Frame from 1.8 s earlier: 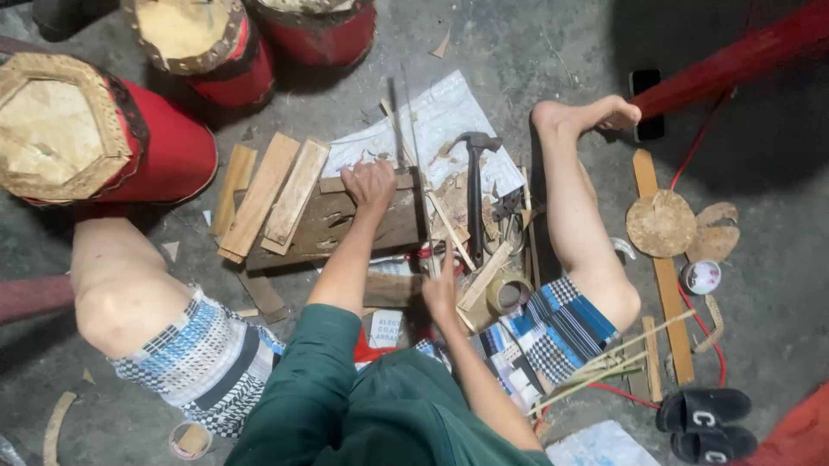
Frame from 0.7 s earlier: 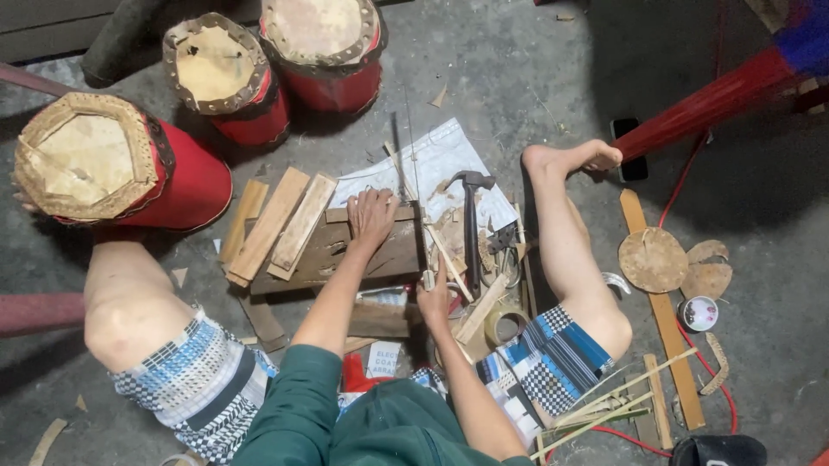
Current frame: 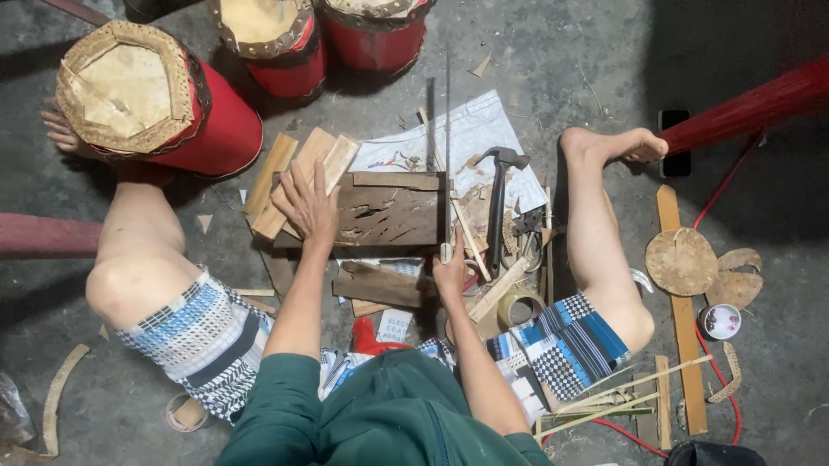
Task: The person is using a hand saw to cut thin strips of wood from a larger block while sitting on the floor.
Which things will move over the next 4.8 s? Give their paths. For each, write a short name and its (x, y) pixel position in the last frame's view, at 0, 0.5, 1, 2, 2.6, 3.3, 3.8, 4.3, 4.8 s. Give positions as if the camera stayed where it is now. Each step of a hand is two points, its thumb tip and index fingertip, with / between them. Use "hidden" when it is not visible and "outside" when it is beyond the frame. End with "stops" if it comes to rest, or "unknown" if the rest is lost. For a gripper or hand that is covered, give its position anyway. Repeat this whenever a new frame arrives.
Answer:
hand saw: (448, 175) (447, 174) (442, 173) (439, 180) (441, 184) (441, 171) (437, 171) (439, 174) (437, 192)
left hand: (338, 185)/(318, 160) (407, 195)/(402, 159) (408, 186)/(408, 174) (410, 151)/(409, 170) (413, 156)/(413, 175) (424, 183)/(419, 166) (409, 153)/(411, 171) stops
right hand: (432, 258)/(458, 224) (426, 252)/(459, 221) (436, 258)/(456, 224) (431, 263)/(457, 229) (432, 265)/(458, 229) (429, 252)/(461, 211) (428, 254)/(455, 216) (428, 254)/(454, 215) (432, 276)/(456, 236)

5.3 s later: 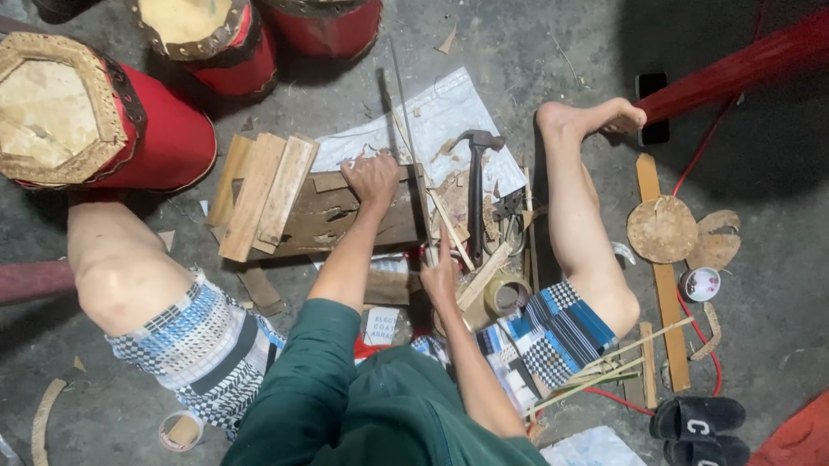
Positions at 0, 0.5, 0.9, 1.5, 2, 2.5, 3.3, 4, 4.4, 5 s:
hand saw: (418, 175) (422, 178) (421, 174) (425, 185) (424, 173) (428, 185) (419, 177) (421, 173) (421, 177) (420, 194)
left hand: (386, 150)/(393, 163) (386, 146)/(392, 158) (385, 147)/(393, 166) (387, 143)/(395, 154) (393, 151)/(400, 164) (407, 149)/(395, 167) (385, 144)/(394, 158) stops
right hand: (419, 260)/(440, 220) (426, 267)/(445, 222) (424, 265)/(444, 223) (423, 276)/(448, 230) (426, 260)/(447, 219) (427, 278)/(451, 232) (419, 273)/(446, 228) (415, 255)/(448, 216) (416, 263)/(448, 218) (414, 277)/(444, 234)

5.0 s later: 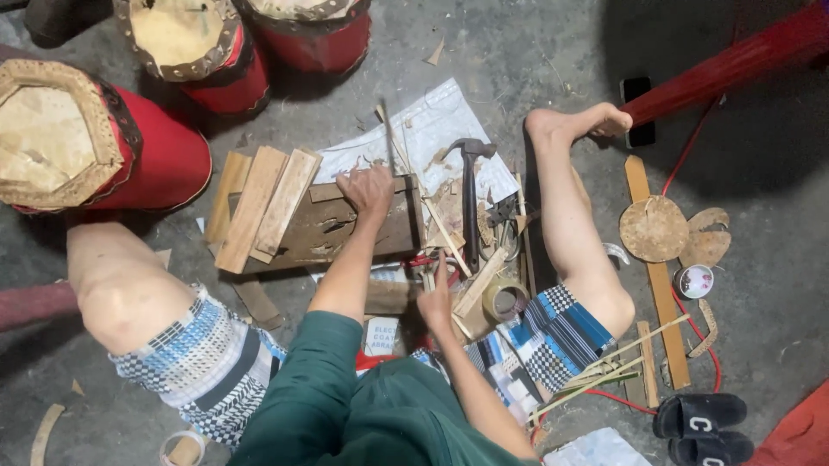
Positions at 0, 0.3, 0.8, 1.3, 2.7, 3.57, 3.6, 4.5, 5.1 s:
hand saw: (416, 207) (418, 215) (417, 197) (414, 185) (412, 180) (418, 203) (419, 208) (422, 209) (418, 193)
left hand: (380, 161)/(384, 176) (381, 164)/(385, 179) (387, 164)/(384, 194) (382, 164)/(388, 179) (380, 161)/(386, 176) (383, 166)/(388, 184) (380, 164)/(388, 185) (386, 169)/(388, 173) (386, 168)/(386, 170)
right hand: (414, 289)/(441, 245) (419, 307)/(442, 259) (421, 285)/(444, 240) (415, 269)/(443, 224) (416, 271)/(436, 227) (427, 295)/(447, 244) (430, 306)/(449, 253) (422, 295)/(448, 248) (423, 279)/(443, 237)

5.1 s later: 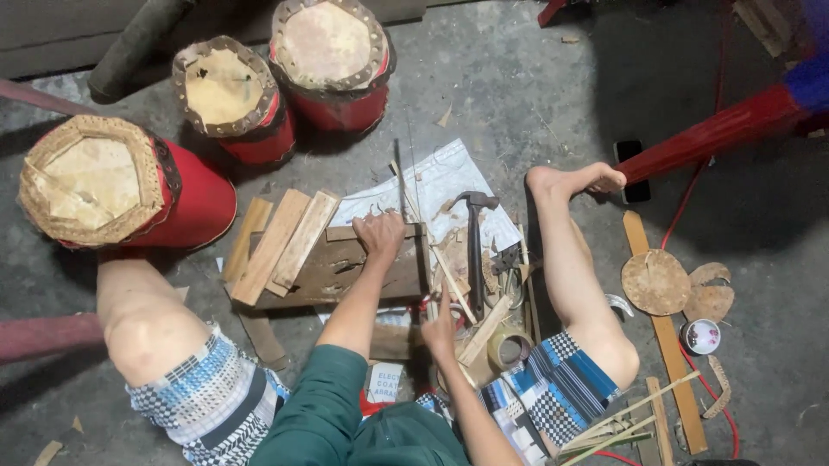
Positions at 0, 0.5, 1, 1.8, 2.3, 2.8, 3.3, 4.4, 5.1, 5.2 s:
hand saw: (421, 236) (421, 236) (421, 235) (423, 237) (421, 243) (422, 253) (422, 243) (424, 258) (422, 261) (422, 254)
left hand: (391, 212)/(391, 214) (388, 214)/(388, 211) (394, 213)/(394, 215) (387, 209)/(395, 227) (389, 209)/(396, 231) (389, 208)/(396, 227) (389, 210)/(395, 228) (398, 212)/(393, 217) stops
right hand: (423, 319)/(443, 278) (422, 324)/(450, 280) (407, 307)/(431, 294) (409, 312)/(417, 311) (409, 322)/(421, 319) (415, 335)/(425, 325) (418, 327)/(424, 314) (425, 346)/(434, 333) (425, 350)/(432, 335) (425, 344)/(433, 327)

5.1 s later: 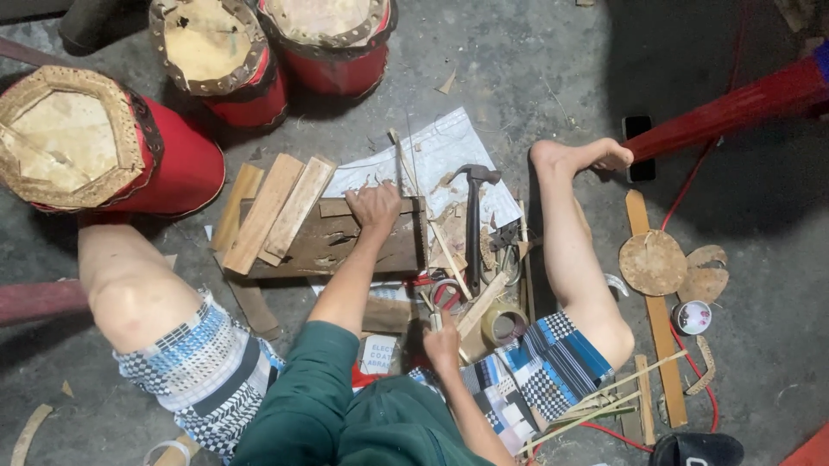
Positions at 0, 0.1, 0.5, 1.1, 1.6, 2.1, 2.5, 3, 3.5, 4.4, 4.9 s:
hand saw: (424, 239) (423, 232) (423, 234) (424, 232) (425, 245) (424, 237) (425, 236) (422, 220) (423, 231) (420, 249) (420, 238)
right hand: (425, 328)/(432, 314) (424, 322)/(432, 305) (424, 320)/(433, 306) (429, 319)/(432, 304) (425, 332)/(432, 323) (424, 324)/(428, 314) (429, 325)/(432, 310) (422, 305)/(429, 290) (421, 319)/(428, 306) (417, 334)/(427, 319) (415, 320)/(423, 307)

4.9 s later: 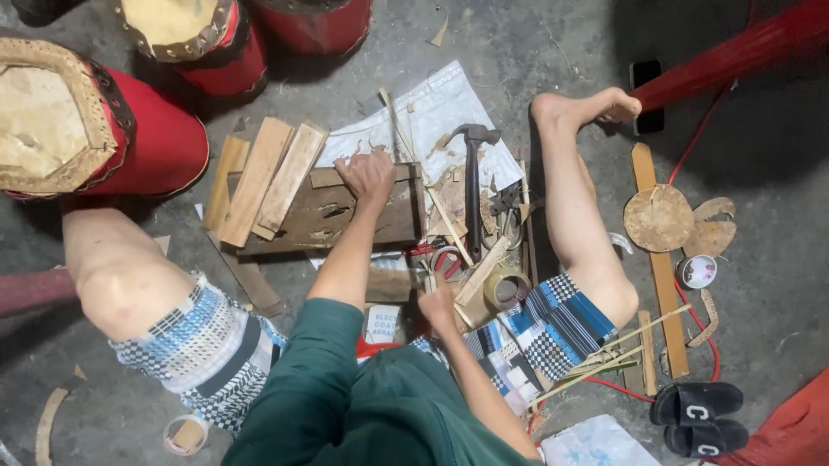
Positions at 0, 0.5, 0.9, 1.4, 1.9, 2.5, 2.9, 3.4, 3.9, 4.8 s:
hand saw: (418, 207) (480, 163) (483, 166) (484, 166) (481, 168) (512, 178) (512, 178) (512, 178) (486, 167) (493, 151)
thin brown wood strip: (361, 175) (367, 172) (392, 166) (432, 178) (417, 172) (414, 195) (448, 194) (438, 234) (379, 207) (371, 182)
left hand: (379, 149)/(386, 163) (399, 148)/(388, 148) (410, 164)/(410, 151) (432, 176)/(447, 169) (423, 173)/(427, 161) (417, 164)/(431, 160) (461, 194)/(465, 154) (488, 243)/(494, 210) (427, 201)/(431, 176) (400, 177)/(403, 171)
right hand: (417, 291)/(424, 278) (448, 254)/(463, 243) (459, 247)/(476, 241) (447, 247)/(478, 231) (489, 241)/(503, 242) (673, 326)/(693, 326) (645, 324)/(651, 325) (525, 211)/(508, 246) (479, 205)/(471, 223) (472, 238)/(489, 229)

